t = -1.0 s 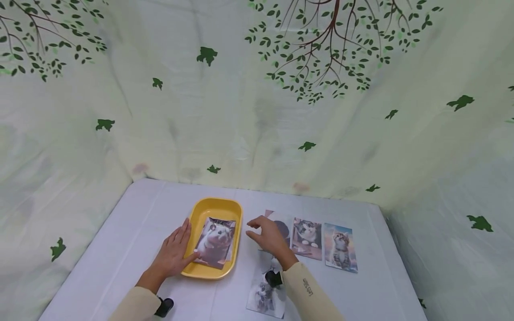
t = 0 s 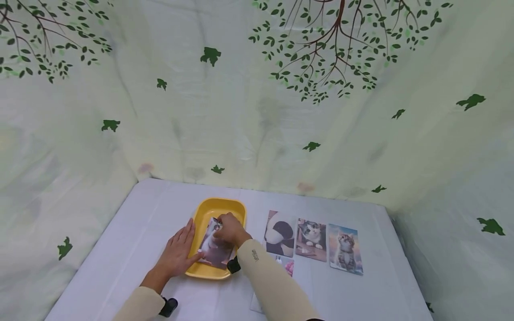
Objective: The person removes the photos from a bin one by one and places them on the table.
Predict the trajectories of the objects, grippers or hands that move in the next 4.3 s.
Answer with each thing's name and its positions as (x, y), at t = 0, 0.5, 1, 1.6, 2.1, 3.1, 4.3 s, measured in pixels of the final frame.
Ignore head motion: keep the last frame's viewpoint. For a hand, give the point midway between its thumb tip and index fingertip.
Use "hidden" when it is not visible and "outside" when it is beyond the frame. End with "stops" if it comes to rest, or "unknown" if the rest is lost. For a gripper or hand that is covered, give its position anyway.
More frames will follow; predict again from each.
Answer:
white hamster photo: (215, 243) (213, 247) (213, 249) (214, 250) (213, 249) (222, 226) (291, 249)
right hand: (209, 229) (208, 234) (207, 236) (205, 235) (204, 232) (219, 206) (284, 225)

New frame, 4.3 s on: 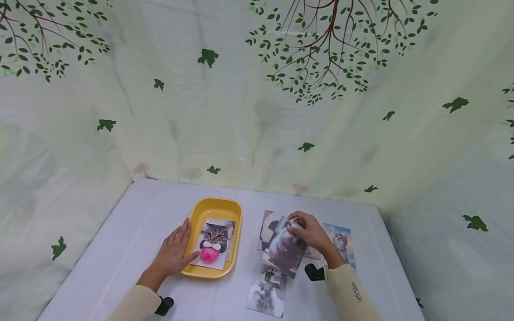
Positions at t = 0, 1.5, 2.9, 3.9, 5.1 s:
white hamster photo: (286, 247) (306, 288) stops
right hand: (280, 224) (292, 265) (200, 224) (202, 234) (201, 227)

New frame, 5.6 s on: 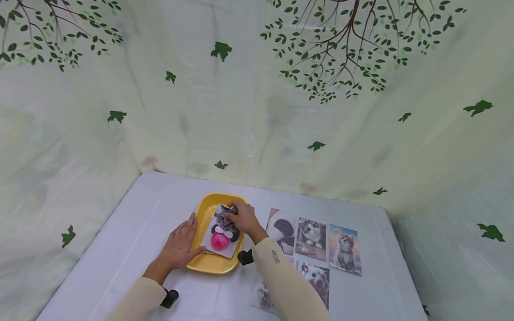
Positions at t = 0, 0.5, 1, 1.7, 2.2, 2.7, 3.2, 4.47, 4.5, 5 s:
photo of tabby cat with pink ball: (223, 231) (242, 214) (277, 223) (333, 254) (359, 288) (355, 299) (353, 300) stops
right hand: (219, 211) (239, 195) (274, 202) (330, 232) (348, 264) (340, 277) (337, 276) (257, 230) (251, 228) (211, 222)

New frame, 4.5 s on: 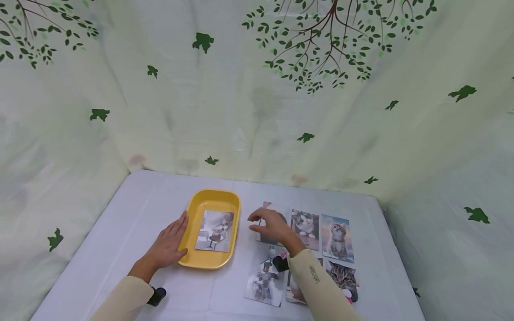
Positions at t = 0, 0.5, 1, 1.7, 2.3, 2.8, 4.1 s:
pale gray photo with chair: (215, 231) (215, 231) (213, 231) (209, 243) (207, 243) (206, 242) (254, 201)
right hand: (242, 223) (202, 219) (201, 219) (201, 226) (197, 227) (196, 224) (250, 181)

